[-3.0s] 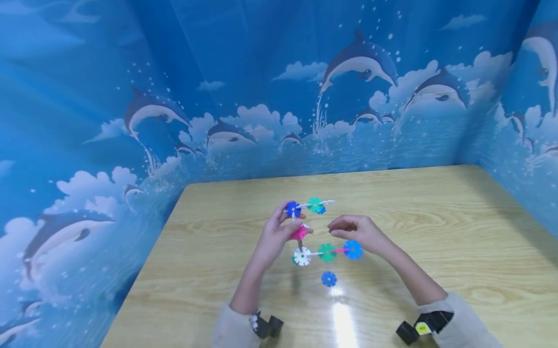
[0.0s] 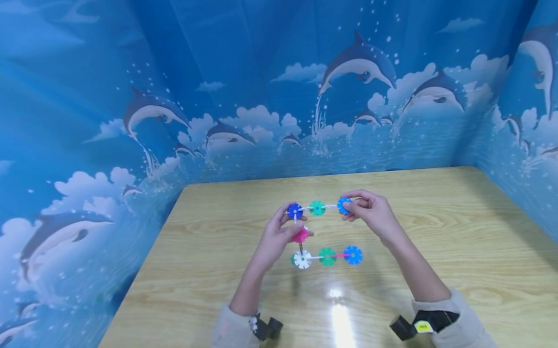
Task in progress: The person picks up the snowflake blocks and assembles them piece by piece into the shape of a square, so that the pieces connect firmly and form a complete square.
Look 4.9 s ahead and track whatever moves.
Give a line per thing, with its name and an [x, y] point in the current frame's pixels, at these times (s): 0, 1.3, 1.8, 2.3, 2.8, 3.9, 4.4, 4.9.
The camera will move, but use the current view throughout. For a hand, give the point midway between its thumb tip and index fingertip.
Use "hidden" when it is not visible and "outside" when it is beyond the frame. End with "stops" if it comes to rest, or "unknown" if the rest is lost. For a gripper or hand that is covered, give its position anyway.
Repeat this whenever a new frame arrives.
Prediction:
multicolored snowflake block assembly: [302, 236] [302, 236] [293, 235] [294, 238] [294, 240] [298, 241] [276, 230] [304, 227]
blue snowflake block: [344, 205] [340, 205] [333, 211] [336, 209] [336, 210] [338, 210] [289, 184] [309, 182]
left hand: [299, 212] [298, 210] [285, 205] [289, 209] [289, 209] [292, 210] [255, 210] [276, 208]
right hand: [342, 201] [339, 201] [330, 206] [333, 204] [333, 206] [335, 204] [320, 213] [332, 205]

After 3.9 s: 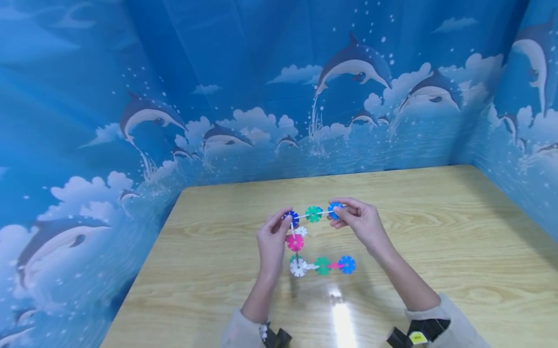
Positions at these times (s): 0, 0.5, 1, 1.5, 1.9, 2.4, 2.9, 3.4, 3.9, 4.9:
multicolored snowflake block assembly: [296, 243] [273, 232] [301, 228] [323, 245] [327, 252] [324, 249] [319, 243] [318, 242] [320, 243] [328, 252]
blue snowflake block: [335, 211] [285, 185] [305, 183] [300, 201] [298, 211] [290, 206] [283, 203] [282, 201] [283, 203] [295, 208]
green snowflake block: [294, 259] [294, 259] [294, 259] [294, 259] [294, 259] [294, 259] [294, 259] [294, 259] [296, 261] [362, 195]
left hand: [289, 212] [252, 212] [273, 209] [295, 210] [298, 211] [292, 207] [284, 203] [282, 202] [283, 202] [295, 208]
right hand: [332, 205] [318, 214] [329, 206] [338, 208] [338, 212] [337, 211] [342, 203] [298, 247] [293, 254] [361, 191]

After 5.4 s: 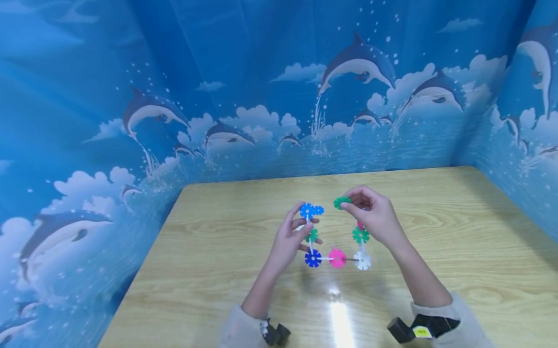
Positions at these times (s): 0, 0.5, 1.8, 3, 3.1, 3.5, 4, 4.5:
multicolored snowflake block assembly: [337, 258] [339, 261] [341, 270] [319, 251] stops
blue snowflake block: [307, 211] [310, 212] [315, 218] [288, 206] [289, 206] stops
green snowflake block: [342, 203] [329, 211] [329, 219] [300, 204] [301, 204] stops
white snowflake block: [303, 230] [303, 230] [303, 230] [303, 230] [303, 230] [303, 230] [306, 228] [322, 216]
left hand: [307, 211] [311, 213] [318, 219] [288, 206] stops
right hand: [342, 201] [329, 213] [326, 220] [351, 196] [338, 206] [303, 226] [303, 229] [322, 213]

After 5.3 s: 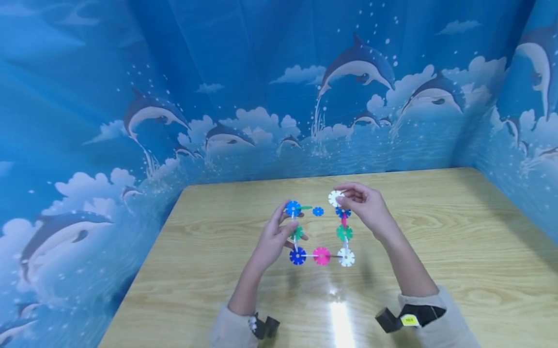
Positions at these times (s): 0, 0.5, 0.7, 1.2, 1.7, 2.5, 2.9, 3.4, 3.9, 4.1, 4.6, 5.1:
white snowflake block: [336, 198] [322, 208] [322, 208] [322, 208] [323, 210] [324, 208] [323, 210] [323, 210] [324, 211] [324, 211] [323, 213] [319, 207]
right hand: [336, 193] [321, 204] [321, 204] [322, 204] [321, 206] [324, 204] [323, 205] [324, 206] [324, 207] [324, 207] [322, 208] [335, 195]

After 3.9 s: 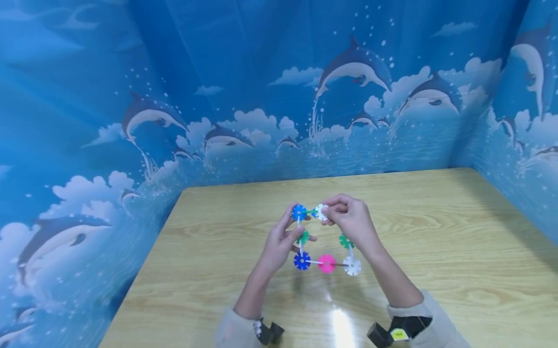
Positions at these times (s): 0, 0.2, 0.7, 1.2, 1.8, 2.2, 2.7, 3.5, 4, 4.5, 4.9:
multicolored snowflake block assembly: [327, 263] [326, 263] [328, 262] [327, 257] [322, 250] [323, 249] [325, 251] [327, 254] [328, 255] [331, 258] [328, 265]
blue snowflake block: [299, 213] [299, 213] [299, 214] [295, 212] [288, 209] [288, 209] [291, 210] [293, 211] [295, 212] [297, 214] [291, 221]
green snowflake block: [310, 213] [311, 213] [311, 215] [306, 210] [299, 205] [299, 204] [301, 206] [304, 208] [306, 209] [308, 210] [303, 218]
white snowflake block: [322, 212] [321, 212] [320, 214] [317, 209] [308, 202] [308, 201] [311, 203] [314, 205] [316, 206] [319, 208] [312, 215]
blue snowflake block: [315, 213] [315, 213] [315, 213] [315, 213] [315, 213] [315, 213] [322, 214] [355, 194] [337, 201] [333, 204] [327, 211]
left hand: [299, 212] [299, 213] [299, 213] [296, 211] [289, 208] [289, 207] [291, 208] [293, 210] [295, 211] [298, 212] [298, 219]
right hand: [322, 208] [322, 208] [320, 209] [333, 196] [338, 205] [316, 211] [320, 213] [351, 194] [334, 203] [328, 207] [323, 215]

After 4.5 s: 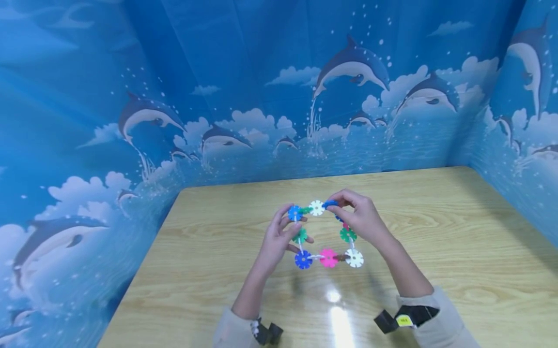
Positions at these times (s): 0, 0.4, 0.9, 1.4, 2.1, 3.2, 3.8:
multicolored snowflake block assembly: [329, 258] [326, 265] [322, 268] [318, 272] [318, 273] [315, 271] [326, 269]
blue snowflake block: [295, 214] [289, 221] [290, 220] [288, 222] [288, 222] [285, 223] [293, 224]
green snowflake block: [306, 210] [301, 217] [300, 218] [299, 220] [298, 220] [295, 220] [302, 220]
white snowflake block: [316, 208] [310, 214] [311, 215] [308, 216] [308, 218] [304, 218] [312, 216]
blue snowflake block: [330, 204] [324, 211] [323, 211] [322, 213] [321, 215] [317, 215] [325, 212]
right hand: [326, 207] [321, 214] [322, 214] [320, 215] [320, 218] [318, 219] [324, 215]

